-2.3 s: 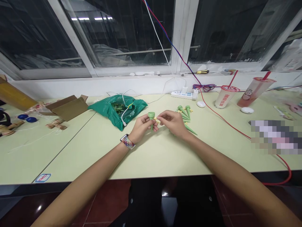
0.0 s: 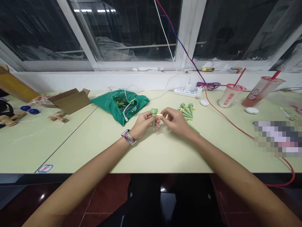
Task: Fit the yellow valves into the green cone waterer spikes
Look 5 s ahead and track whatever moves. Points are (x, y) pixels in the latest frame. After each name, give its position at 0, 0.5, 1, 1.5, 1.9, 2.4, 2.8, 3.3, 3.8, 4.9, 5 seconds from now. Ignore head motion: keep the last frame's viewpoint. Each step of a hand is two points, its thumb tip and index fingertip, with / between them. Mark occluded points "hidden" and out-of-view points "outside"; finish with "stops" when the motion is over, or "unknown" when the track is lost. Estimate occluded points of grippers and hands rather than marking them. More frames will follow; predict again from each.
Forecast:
left hand: (160, 117)/(159, 118) (161, 117)/(160, 118) (162, 118)/(160, 120) (163, 119)/(161, 120) (161, 120)/(161, 123) (162, 119)/(160, 120) (163, 120)/(162, 124) (163, 120)/(160, 120) (162, 121)/(161, 122) stops
right hand: (160, 117)/(161, 118) (161, 117)/(160, 118) (162, 116)/(164, 121) (162, 114)/(165, 123) (161, 119)/(164, 121) (162, 113)/(165, 123) stops

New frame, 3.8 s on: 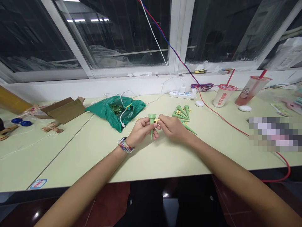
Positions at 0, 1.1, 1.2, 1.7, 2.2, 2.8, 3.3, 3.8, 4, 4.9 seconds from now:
green cone waterer spike: (152, 123) (152, 125) (152, 125) (152, 121) (156, 127) (153, 121) (152, 122) (154, 119) (158, 119) (195, 109)
left hand: (159, 125)/(157, 126) (159, 126)/(158, 129) (159, 126)/(157, 128) (160, 125)/(156, 126) (151, 129)/(158, 127) (159, 125)/(158, 125) (160, 126)/(159, 129) (160, 122)/(159, 123) (162, 124)/(161, 127) (137, 115)/(140, 115)
right hand: (159, 122)/(161, 127) (158, 124)/(160, 127) (158, 123)/(161, 127) (157, 120)/(163, 126) (157, 123)/(167, 124) (157, 118)/(164, 125) (156, 119)/(160, 130) (154, 123)/(157, 116) (155, 122)/(156, 118) (194, 109)/(198, 109)

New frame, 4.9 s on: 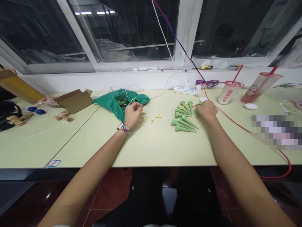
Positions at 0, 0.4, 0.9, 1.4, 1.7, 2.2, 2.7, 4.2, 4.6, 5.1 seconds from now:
green cone waterer spike: (184, 129) (184, 129) (180, 127) (170, 127) (157, 115) (134, 103) (132, 102) (157, 116) stops
left hand: (141, 108)/(143, 108) (142, 112)/(144, 112) (142, 112)/(145, 112) (147, 110)/(150, 108) (150, 110)/(154, 105) (129, 94)/(132, 95) (128, 93)/(133, 94) (156, 113)/(155, 110) (156, 115)/(156, 112) (158, 116)/(157, 113)
right hand: (197, 105)/(201, 105) (195, 105)/(202, 103) (182, 130)/(182, 129) (170, 130)/(175, 132) (153, 113)/(158, 118) (157, 120)/(150, 120) (147, 121)/(145, 123) (163, 112)/(161, 113) (164, 113)/(161, 116) (163, 115)/(161, 114)

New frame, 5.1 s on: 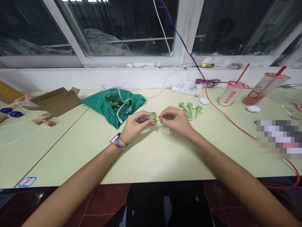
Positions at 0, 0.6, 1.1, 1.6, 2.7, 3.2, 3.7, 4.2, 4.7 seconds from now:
green cone waterer spike: (154, 120) (155, 119) (156, 121) (156, 122) (153, 118) (156, 122) (156, 124) (156, 127) (153, 120)
left hand: (156, 122)/(154, 117) (157, 119)/(153, 114) (156, 120)/(154, 116) (157, 121)/(154, 118) (154, 118)/(152, 107) (157, 124)/(153, 116) (157, 124)/(153, 118) (157, 126)/(154, 122) (156, 122)/(154, 114)
right hand: (162, 119)/(159, 119) (160, 116)/(162, 115) (161, 118)/(161, 117) (161, 119)/(160, 119) (156, 118)/(158, 117) (159, 121)/(159, 121) (158, 122)/(160, 121) (158, 125)/(160, 125) (156, 120)/(159, 119)

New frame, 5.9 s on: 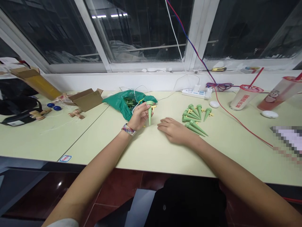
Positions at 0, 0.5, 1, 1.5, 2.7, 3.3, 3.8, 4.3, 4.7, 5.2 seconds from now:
green cone waterer spike: (150, 111) (149, 112) (152, 112) (157, 118) (159, 121) stops
small yellow valve: (153, 107) (153, 109) (155, 108) (160, 115) (163, 119) stops
small yellow valve screw: hidden hidden (170, 127) (170, 113) (166, 120) stops
left hand: (151, 106)/(153, 105) (149, 106)/(153, 105) (153, 108)/(156, 105) (161, 117)/(159, 113) (164, 120)/(161, 115) (165, 119)/(162, 114) (165, 120)/(162, 115) stops
right hand: (165, 132)/(157, 131) (169, 127)/(167, 131) (174, 126)/(170, 128) (169, 115)/(169, 113) (167, 121)/(165, 120) (168, 119)/(169, 121) (169, 119)/(170, 125) (167, 122)/(168, 122) (168, 120)/(170, 126) (168, 120)/(168, 125)

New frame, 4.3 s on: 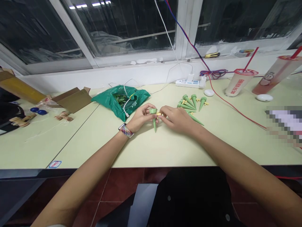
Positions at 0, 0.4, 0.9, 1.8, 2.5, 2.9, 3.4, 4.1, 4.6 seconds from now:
green cone waterer spike: (154, 117) (155, 116) (154, 116) (156, 112) (157, 115) (155, 112) (155, 112) (156, 111) (159, 110)
small yellow valve: (158, 114) (158, 114) (158, 114) (160, 112) (159, 111) (159, 111) (160, 111) (161, 111) (163, 108)
small yellow valve screw: (161, 114) (160, 114) (160, 113) (162, 111) (161, 111) (161, 111) (162, 110) (163, 108) (165, 107)
left hand: (159, 115)/(156, 110) (161, 116)/(157, 111) (160, 114)/(156, 109) (161, 116)/(157, 110) (160, 111)/(162, 113) (163, 115)/(160, 113) (163, 115)/(160, 115) (165, 117)/(160, 115) (165, 113)/(163, 115)
right hand: (160, 116)/(161, 116) (161, 113)/(164, 120) (161, 114)/(162, 119) (161, 109)/(165, 117) (160, 112)/(164, 114) (161, 112)/(162, 117) (161, 107)/(165, 117) (160, 107)/(165, 116) (165, 104)/(169, 112)

